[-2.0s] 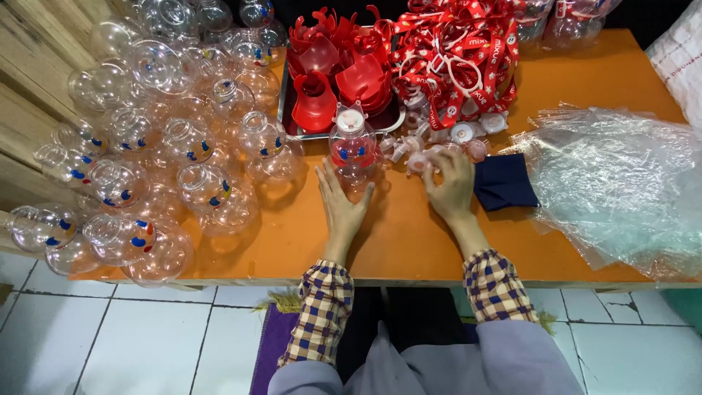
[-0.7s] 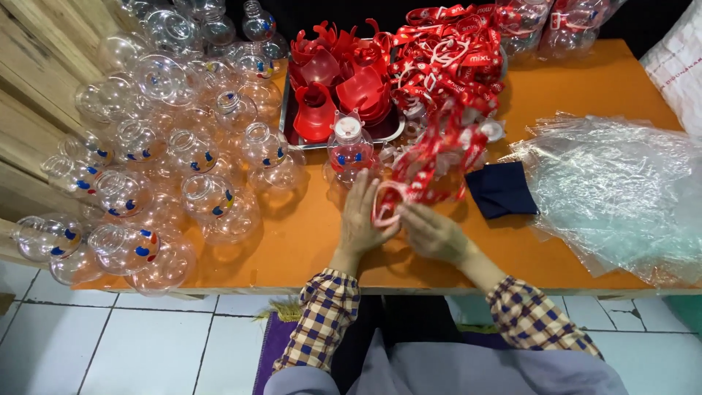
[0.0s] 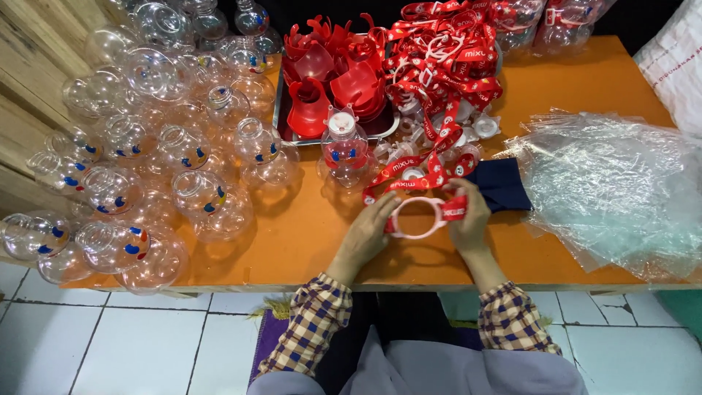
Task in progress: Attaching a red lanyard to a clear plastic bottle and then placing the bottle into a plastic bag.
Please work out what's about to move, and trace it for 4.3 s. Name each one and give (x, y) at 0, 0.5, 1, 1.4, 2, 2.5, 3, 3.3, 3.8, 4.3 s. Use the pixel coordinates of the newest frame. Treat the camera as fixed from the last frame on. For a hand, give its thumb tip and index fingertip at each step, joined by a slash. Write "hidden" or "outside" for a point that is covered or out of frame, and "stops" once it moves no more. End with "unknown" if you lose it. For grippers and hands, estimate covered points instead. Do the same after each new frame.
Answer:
red lanyard with pale pink ring: (420, 192) (424, 184) (407, 192) (418, 200) (415, 207) (412, 204) (417, 207) (420, 209) (418, 210) (412, 214)
left hand: (386, 224)/(399, 198) (346, 179)/(357, 165) (313, 195)/(324, 181) (332, 210)/(337, 209) (329, 197)/(326, 207) (329, 212)/(335, 211) (338, 222)/(333, 200) (336, 205)/(334, 196) (347, 222)/(336, 196) (359, 223)/(360, 206)
right hand: (459, 191)/(448, 183) (503, 154)/(478, 156) (497, 187)/(472, 157) (502, 160)/(490, 154) (488, 203)/(484, 187) (514, 175)/(506, 180) (511, 172)/(501, 168) (509, 167)/(523, 180) (480, 180)/(487, 186) (386, 228)/(386, 194)

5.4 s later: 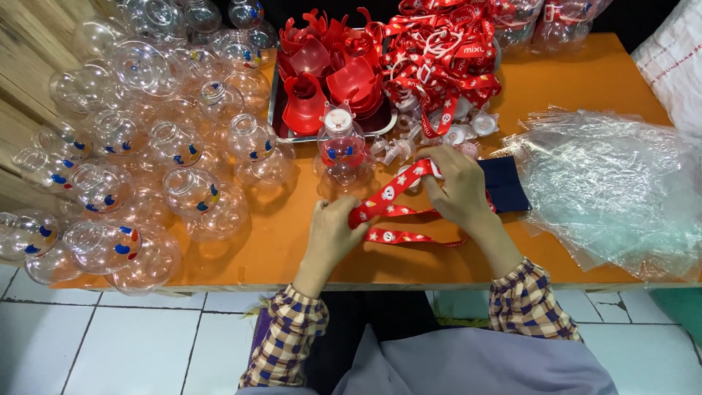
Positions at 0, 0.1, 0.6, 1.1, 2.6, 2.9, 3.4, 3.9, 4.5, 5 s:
red lanyard with pale pink ring: (400, 205) (404, 204) (412, 203) (415, 196) (404, 195) (404, 193) (406, 189) (391, 212) (380, 210) (375, 206)
left hand: (365, 226)/(362, 209) (365, 224)/(361, 210) (378, 234)/(379, 231) (377, 217)/(368, 207) (328, 194)/(321, 196) (327, 203)/(320, 202) (324, 215)/(315, 210) (363, 238)/(357, 205) (386, 211)/(382, 194) (366, 216)/(365, 190)
right hand: (423, 170)/(416, 160) (426, 162)/(424, 152) (451, 150)/(443, 140) (463, 145)/(456, 128) (490, 141)/(468, 156) (479, 164)/(484, 141) (471, 169)/(493, 131) (428, 191)/(438, 170) (417, 204)/(418, 183) (444, 199)/(444, 176)

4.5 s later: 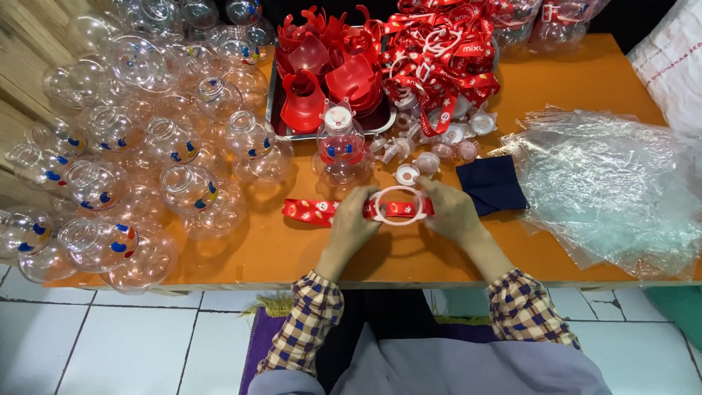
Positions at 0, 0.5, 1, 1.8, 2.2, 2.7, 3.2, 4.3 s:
left hand: (384, 209)/(380, 192) (364, 214)/(363, 189) (376, 226)/(376, 188) (371, 226)/(373, 199) (369, 211)/(368, 205) (371, 211)/(361, 217) (368, 210)/(362, 218) (363, 212)/(361, 217)
right hand: (415, 202)/(416, 181) (441, 197)/(441, 175) (373, 233)/(373, 197) (376, 221)/(373, 195) (374, 221)/(377, 199) (375, 224)/(379, 202) (380, 219)/(382, 197) (376, 221)/(379, 202)

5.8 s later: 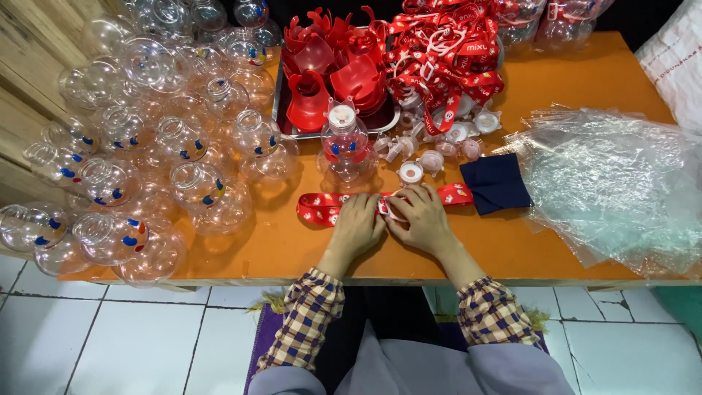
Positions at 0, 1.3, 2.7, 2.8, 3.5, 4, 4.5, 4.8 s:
clear snowman bottle with white cap and red cape: (346, 145) (346, 145) (388, 194) (391, 195) (393, 182) stops
red lanyard with pale pink ring: (383, 204) (378, 206) (351, 169) (354, 169) (369, 151) (373, 148) stops
left hand: (378, 218)/(378, 197) (353, 215)/(335, 186) (396, 231)/(364, 195) (397, 231)/(365, 198) (411, 216)/(368, 185) (412, 213)/(370, 181) (369, 170)/(350, 122) (372, 158)/(379, 131)
right hand: (387, 220)/(389, 199) (399, 207)/(404, 198) (408, 158)/(403, 149) (403, 146)/(402, 143) (386, 97)/(389, 103) (390, 85)/(403, 96) (388, 84)/(400, 98) (378, 112)/(388, 105)

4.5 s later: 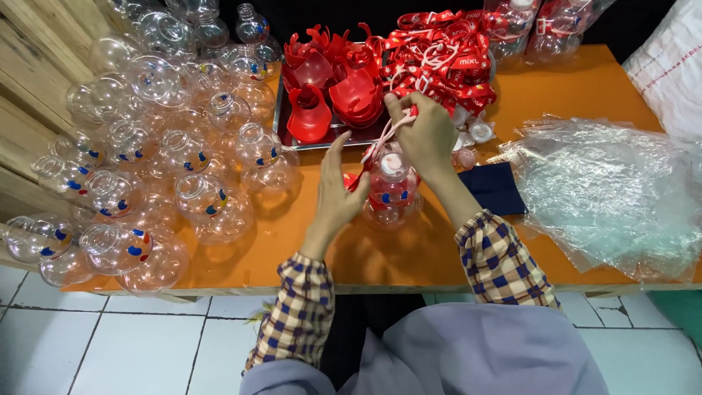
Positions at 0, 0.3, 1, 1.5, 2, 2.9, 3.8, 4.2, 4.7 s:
red lanyard with pale pink ring: (373, 154) (376, 156) (391, 170) (392, 185) (388, 192) (390, 190) (386, 182) stops
left hand: (367, 179)/(349, 134) (371, 168)/(377, 142) (372, 182)/(375, 154) (372, 194)/(374, 148) (372, 167)/(372, 162) (371, 168)/(370, 178) (362, 173)/(362, 186) stops
right hand: (385, 98)/(396, 111) (376, 124)/(385, 117) (425, 164)/(421, 144) (420, 190)/(414, 164) (409, 168)/(406, 161) (404, 153)/(401, 158) (405, 155)/(406, 164) (417, 171)/(415, 178) (400, 167)/(402, 176)

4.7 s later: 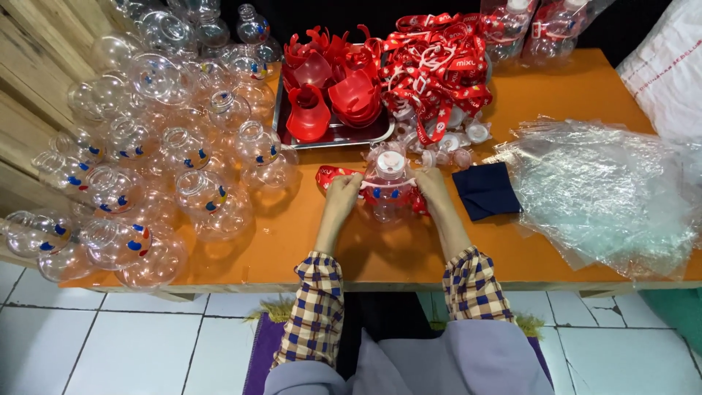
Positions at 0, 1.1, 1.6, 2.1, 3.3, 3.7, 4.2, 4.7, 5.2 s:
red lanyard with pale pink ring: (384, 185) (377, 190) (378, 190) (377, 188) (373, 195) (375, 200) (367, 193) (361, 190) (358, 190)
left hand: (361, 181)/(363, 191) (349, 205)/(354, 179) (347, 215)/(341, 168) (364, 194)/(366, 183) (392, 216)/(372, 170) (388, 217)/(371, 170) (386, 213)/(375, 165) (359, 197)/(361, 189) (356, 201)/(362, 196)
right hand: (399, 172)/(401, 181) (427, 195)/(415, 184) (420, 197)/(414, 180) (409, 191)/(406, 180) (411, 211)/(412, 216) (404, 212)/(408, 217) (378, 197)/(400, 151) (372, 196)/(388, 159) (372, 194)/(387, 161)

